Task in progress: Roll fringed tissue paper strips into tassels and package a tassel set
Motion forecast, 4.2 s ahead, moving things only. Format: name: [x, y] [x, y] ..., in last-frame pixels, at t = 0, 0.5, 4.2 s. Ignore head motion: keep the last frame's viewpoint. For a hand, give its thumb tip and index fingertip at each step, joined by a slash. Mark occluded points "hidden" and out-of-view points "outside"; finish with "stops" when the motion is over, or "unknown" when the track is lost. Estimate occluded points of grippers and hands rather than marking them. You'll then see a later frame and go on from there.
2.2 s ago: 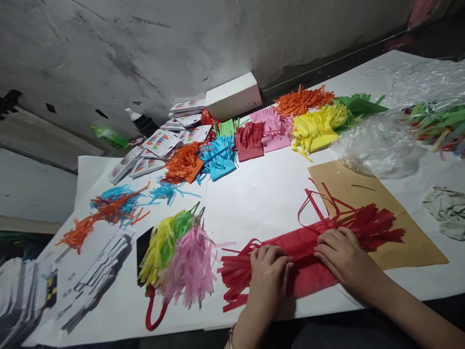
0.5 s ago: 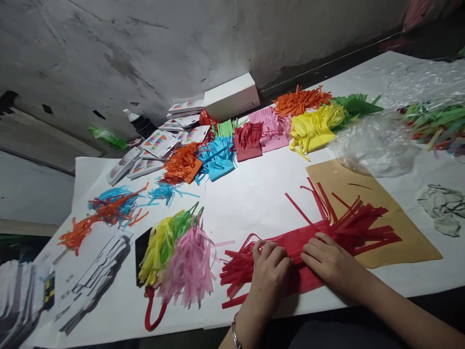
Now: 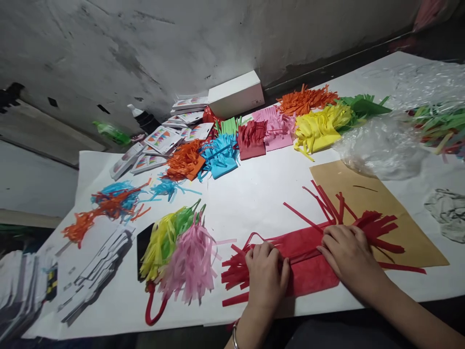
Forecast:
left hand: [282, 258]/[283, 264] [291, 258]/[297, 262] [375, 152]/[369, 148]
right hand: [322, 242]/[321, 245] [307, 256]/[301, 262] unknown

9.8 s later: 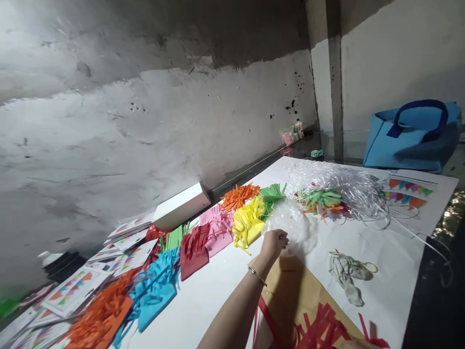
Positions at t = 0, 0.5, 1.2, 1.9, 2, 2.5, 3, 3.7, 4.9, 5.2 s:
left hand: [291, 235]/[289, 233] [275, 330]/[277, 317] outside outside outside outside outside unknown

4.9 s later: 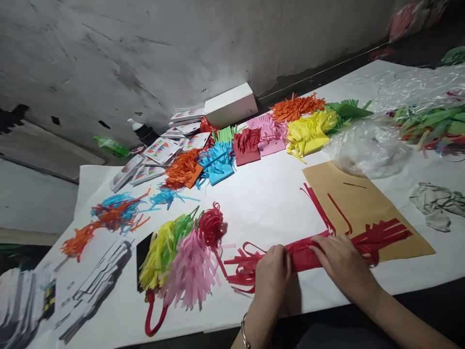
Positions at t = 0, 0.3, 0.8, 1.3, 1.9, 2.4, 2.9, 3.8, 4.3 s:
red fringed tissue tassel: [302, 255] [298, 253] [298, 249] [303, 266] [299, 260] [299, 265] [306, 265] [311, 271] [316, 268]
left hand: [282, 255]/[287, 260] [284, 253]/[287, 261] [292, 266]/[300, 259] [288, 274]/[296, 277] [281, 256]/[284, 264] [294, 269]/[299, 271] [288, 263]/[289, 269] [295, 267]/[301, 271] [298, 263]/[303, 268]
right hand: [314, 244]/[310, 242] [315, 263]/[305, 257] [308, 260]/[304, 253] [325, 271]/[316, 268] [316, 259]/[311, 255] [312, 265]/[304, 270] [323, 253]/[322, 259] [330, 270]/[321, 273] [331, 262]/[324, 270]

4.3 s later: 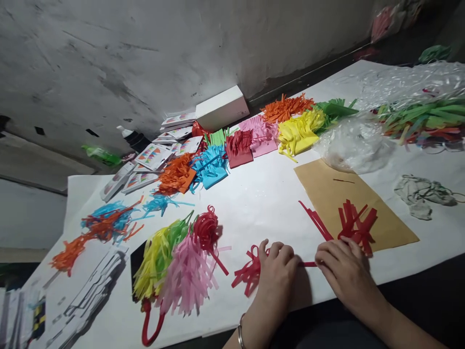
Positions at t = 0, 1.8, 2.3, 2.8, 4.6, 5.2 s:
red fringed tissue tassel: [308, 264] hidden hidden [330, 237] [277, 277] [234, 304]
left hand: [293, 261]/[298, 265] [331, 157]/[337, 163] [343, 153]/[343, 154] [339, 215]/[332, 226] [243, 294]/[254, 289] [168, 317]/[185, 309]

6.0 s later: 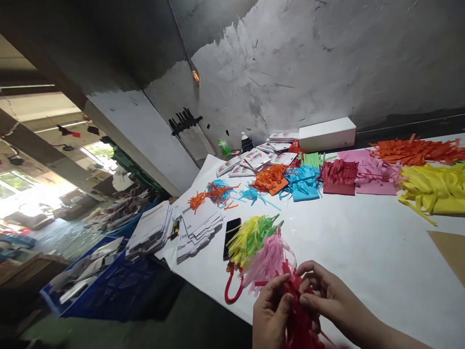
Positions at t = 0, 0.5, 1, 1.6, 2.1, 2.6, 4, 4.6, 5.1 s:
red fringed tissue tassel: [299, 305] [319, 320] [298, 285] [283, 259] stops
red fringed tissue tassel: [291, 325] [286, 321] [273, 290] [262, 264] [262, 264] hidden hidden hidden hidden
blue fringed tissue stack: [304, 182] [304, 182] [304, 182] [304, 182] [304, 182] [301, 182] [313, 214] [312, 213] [313, 210]
small clump of blue tissue scraps: [251, 195] [251, 195] [251, 195] [248, 193] [254, 193] [231, 172] stops
left hand: [294, 293]/[289, 279] [278, 288]/[267, 271] unknown
right hand: [297, 302]/[295, 282] [317, 307]/[303, 279] [318, 276]/[309, 266] [318, 218]/[312, 218] [317, 207]/[313, 209] [295, 203]/[294, 198] [306, 201]/[306, 200] [312, 198]/[311, 204] [349, 175]/[346, 181]

